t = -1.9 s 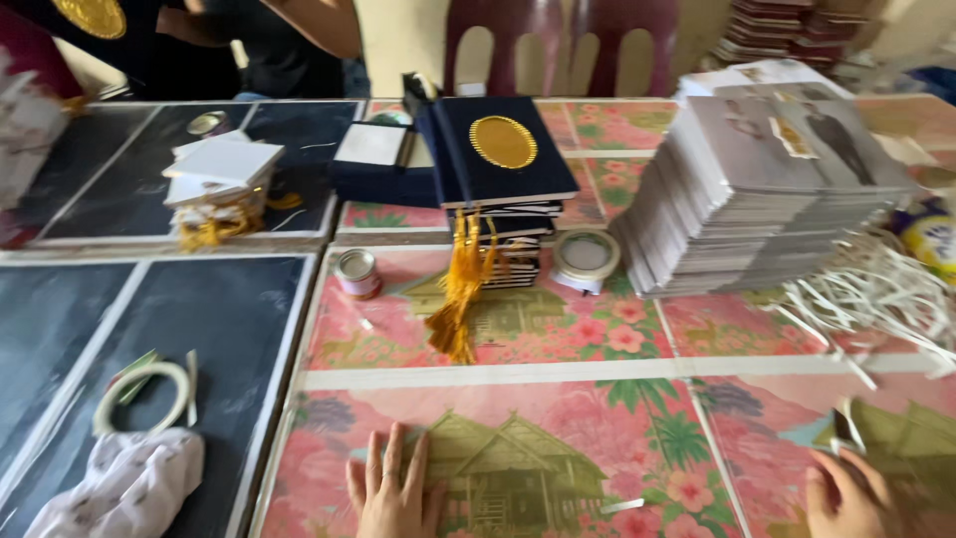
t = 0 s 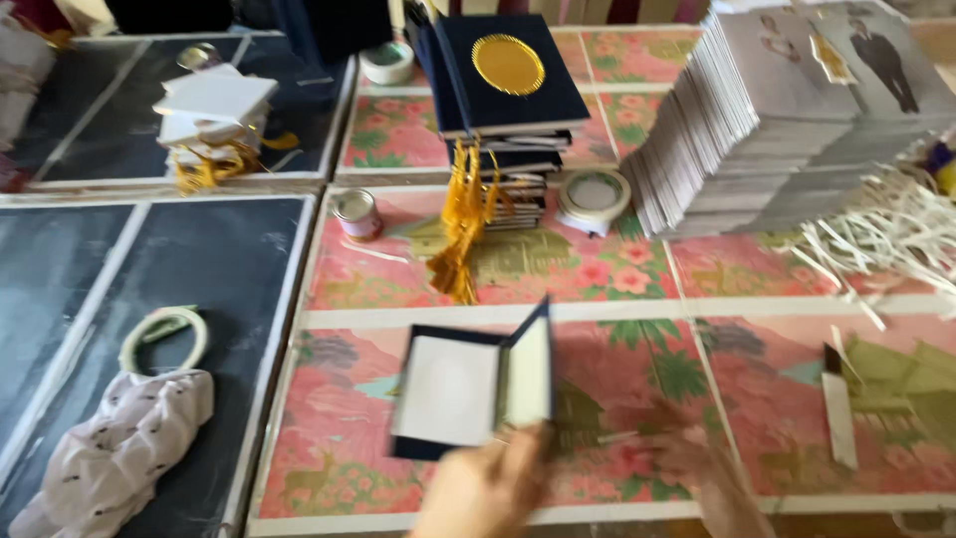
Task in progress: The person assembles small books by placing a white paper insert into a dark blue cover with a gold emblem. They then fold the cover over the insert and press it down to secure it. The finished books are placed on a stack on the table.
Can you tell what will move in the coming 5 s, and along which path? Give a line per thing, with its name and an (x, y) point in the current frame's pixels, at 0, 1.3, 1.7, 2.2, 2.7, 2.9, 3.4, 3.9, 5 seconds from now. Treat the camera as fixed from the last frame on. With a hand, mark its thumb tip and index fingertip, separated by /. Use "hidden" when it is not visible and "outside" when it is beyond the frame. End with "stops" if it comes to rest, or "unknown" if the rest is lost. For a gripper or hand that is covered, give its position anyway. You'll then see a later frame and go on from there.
dark blue book cover: (496, 389) (578, 392) (576, 387) (572, 388) (569, 379) (574, 388) stops
left hand: (526, 456)/(527, 468) (524, 461)/(510, 409) (522, 452)/(508, 405) (502, 433)/(504, 406) unknown
right hand: (701, 433)/(669, 412) (678, 416)/(674, 395) (679, 413)/(672, 393) (677, 412)/(669, 394) (676, 406)/(670, 390) (677, 414)/(672, 396) stops

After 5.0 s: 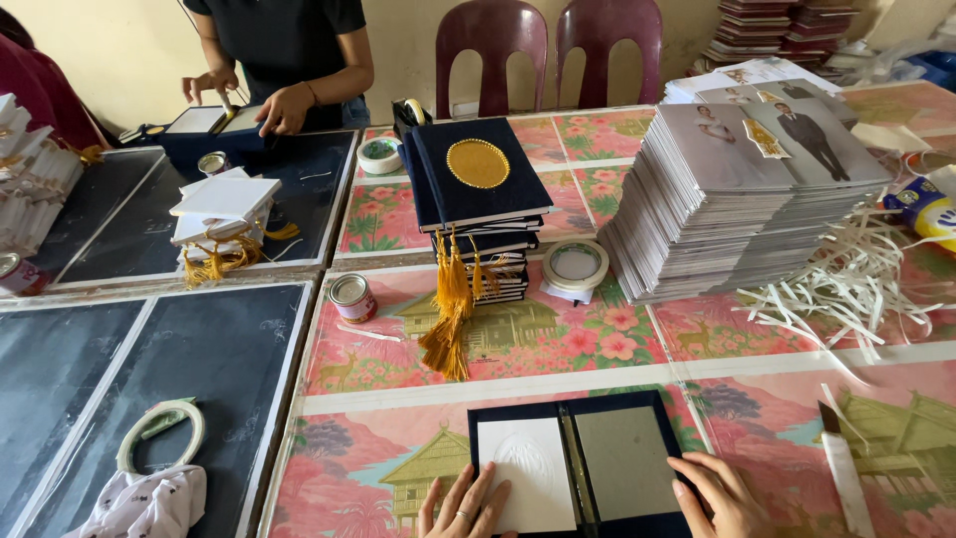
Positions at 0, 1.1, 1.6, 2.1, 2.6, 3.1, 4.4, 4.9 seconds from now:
dark blue book cover: (221, 121) (221, 121) (221, 121) (221, 121) hidden hidden (211, 361) (229, 342)
left hand: outside/(505, 490) (517, 533)/(510, 487) outside/(509, 489) (516, 535)/(509, 490) (516, 533)/(509, 489) (511, 535)/(503, 491) (195, 431)/(189, 424) (182, 399)/(181, 393)
right hand: (683, 489)/(674, 468) (739, 490)/(738, 455) (700, 494)/(686, 472) (715, 484)/(681, 473) (701, 497)/(684, 473) (699, 492)/(685, 472) (705, 492)/(689, 472) (708, 504)/(694, 484)

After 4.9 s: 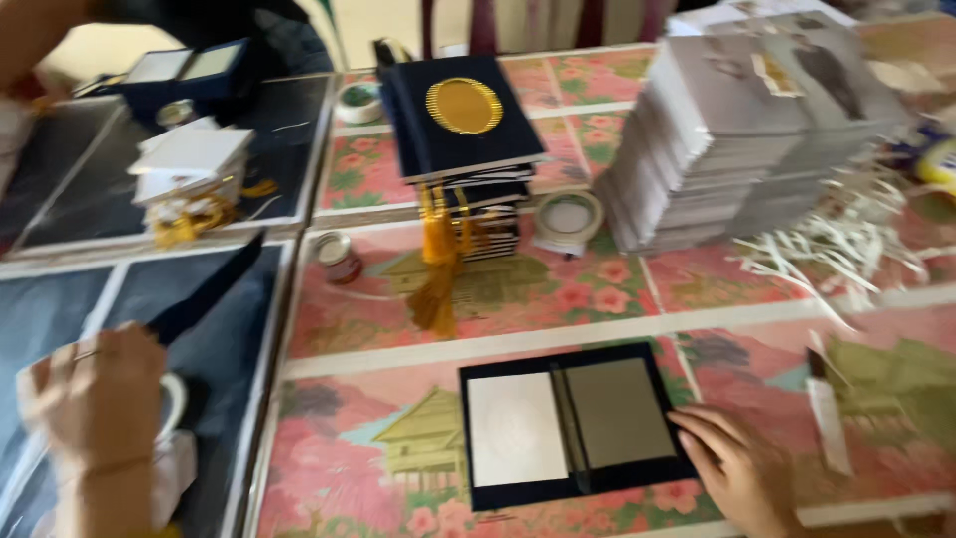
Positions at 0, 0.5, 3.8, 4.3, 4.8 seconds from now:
dark blue book cover: (194, 306) (623, 291) (902, 365) stops
left hand: (150, 367)/(147, 362) (595, 389)/(596, 364) unknown
right hand: (687, 444)/(674, 425) (757, 491)/(685, 427) outside (944, 467)/(864, 461) (717, 487)/(701, 453)

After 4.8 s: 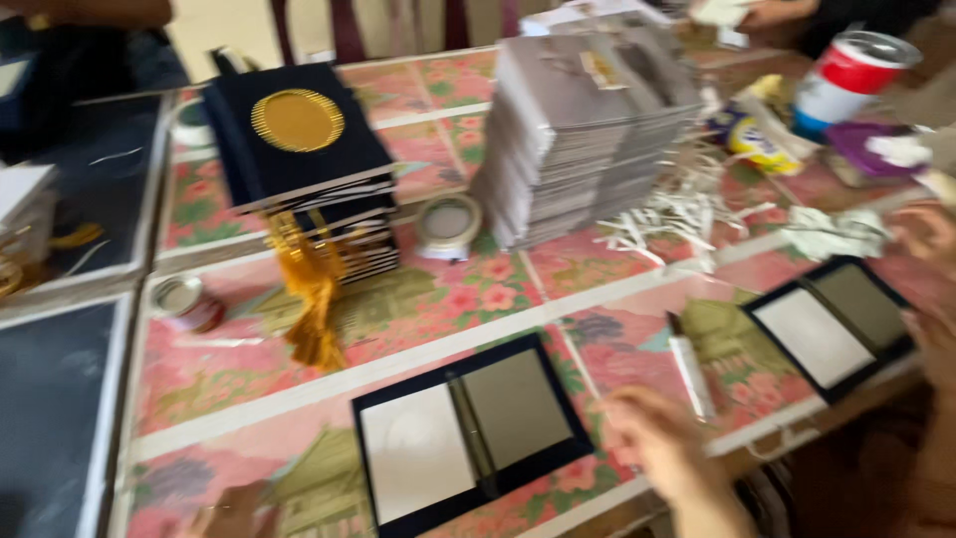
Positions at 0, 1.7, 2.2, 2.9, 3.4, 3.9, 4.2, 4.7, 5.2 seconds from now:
white paper insert with gold tassel: hidden hidden hidden outside outside outside outside outside (122, 287)
right hand: (612, 454)/(593, 427) (773, 359)/(751, 328) (662, 389)/(640, 363) (579, 425)/(568, 421) (577, 426)/(568, 420) (576, 429)/(566, 425) (578, 424)/(567, 419) stops

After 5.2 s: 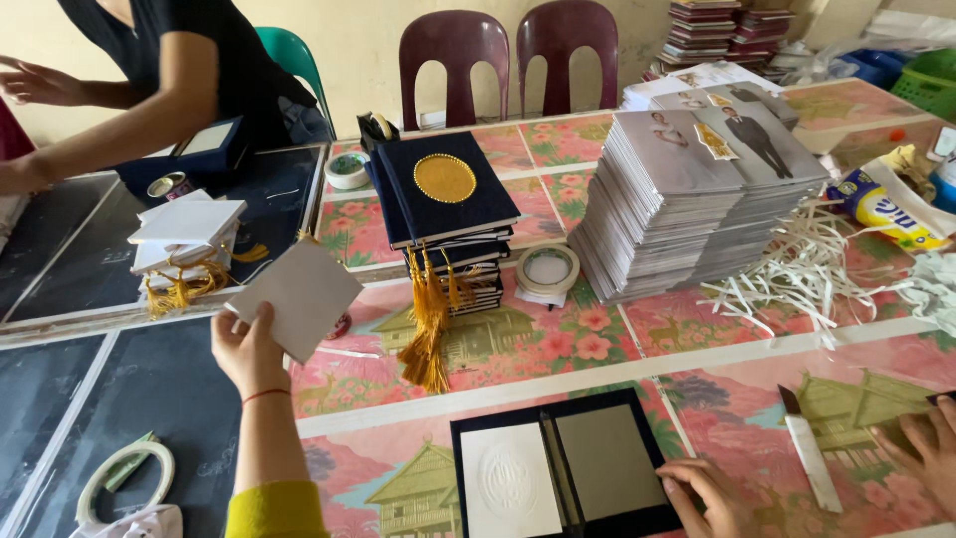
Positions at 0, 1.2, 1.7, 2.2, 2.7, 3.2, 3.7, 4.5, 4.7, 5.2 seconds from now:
white paper insert with gold tassel: (296, 296) (547, 431) (575, 458) (574, 446) (578, 441) (615, 437) (608, 434) (605, 431) (605, 431) (617, 438)
left hand: (266, 317)/(249, 320) (487, 442)/(477, 417) (524, 458)/(514, 435) (525, 436)/(508, 418) (527, 428)/(512, 416) (568, 433)/(555, 413) (556, 421)/(541, 405) (549, 423)/(530, 400) (552, 424)/(532, 397) (567, 438)/(552, 414)
right hand: (671, 487)/(660, 483) (641, 456)/(638, 453) (664, 432)/(658, 413) (684, 436)/(666, 432) (671, 423)/(656, 408) (696, 418)/(684, 425) (695, 419)/(675, 409) (674, 417)/(671, 418) (680, 411)/(659, 403) (684, 411)/(664, 415)

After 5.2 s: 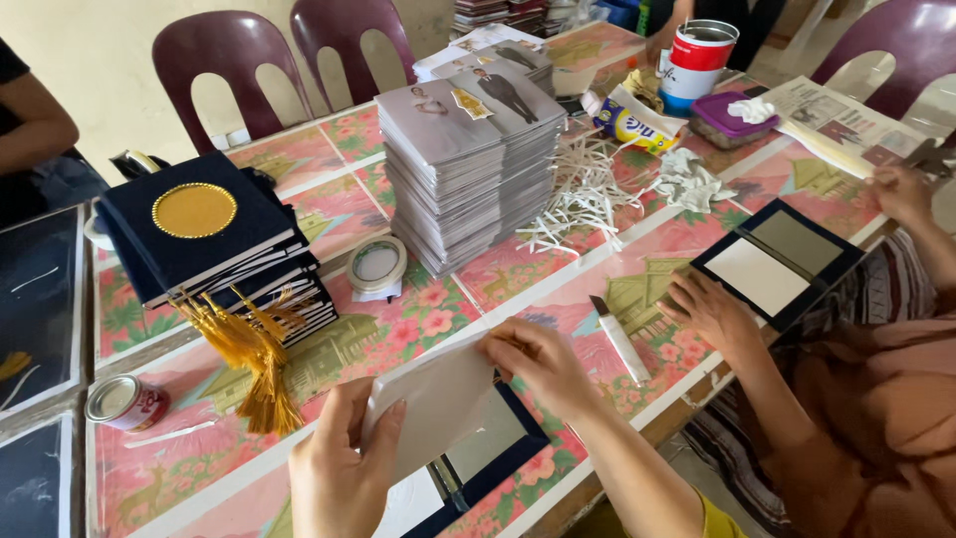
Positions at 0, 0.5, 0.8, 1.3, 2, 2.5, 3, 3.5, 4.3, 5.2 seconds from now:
white paper insert with gold tassel: (427, 403) (422, 403) (406, 392) (395, 390) (454, 431) (462, 407) (404, 457) (404, 473) (445, 440) (445, 446)
knife with white handle: (618, 339) (618, 339) (618, 339) (618, 339) (618, 339) (618, 339) (607, 318) (580, 319) (437, 442) (449, 453)
left hand: (397, 421)/(379, 405) (383, 413)/(363, 404) (364, 407)/(342, 402) (338, 412)/(315, 406) (435, 441)/(425, 416) (414, 462)/(396, 403) (381, 475)/(369, 455) (382, 495)/(373, 464) (430, 468)/(424, 452) (418, 470)/(424, 466)
right hand: (493, 352)/(482, 362) (494, 357)/(473, 338) (511, 348)/(496, 330) (502, 388)/(501, 395) (477, 425)/(468, 403) (503, 396)/(502, 380) (592, 334)/(597, 328) (581, 342)/(590, 331) (433, 456)/(407, 406) (437, 473)/(408, 435)

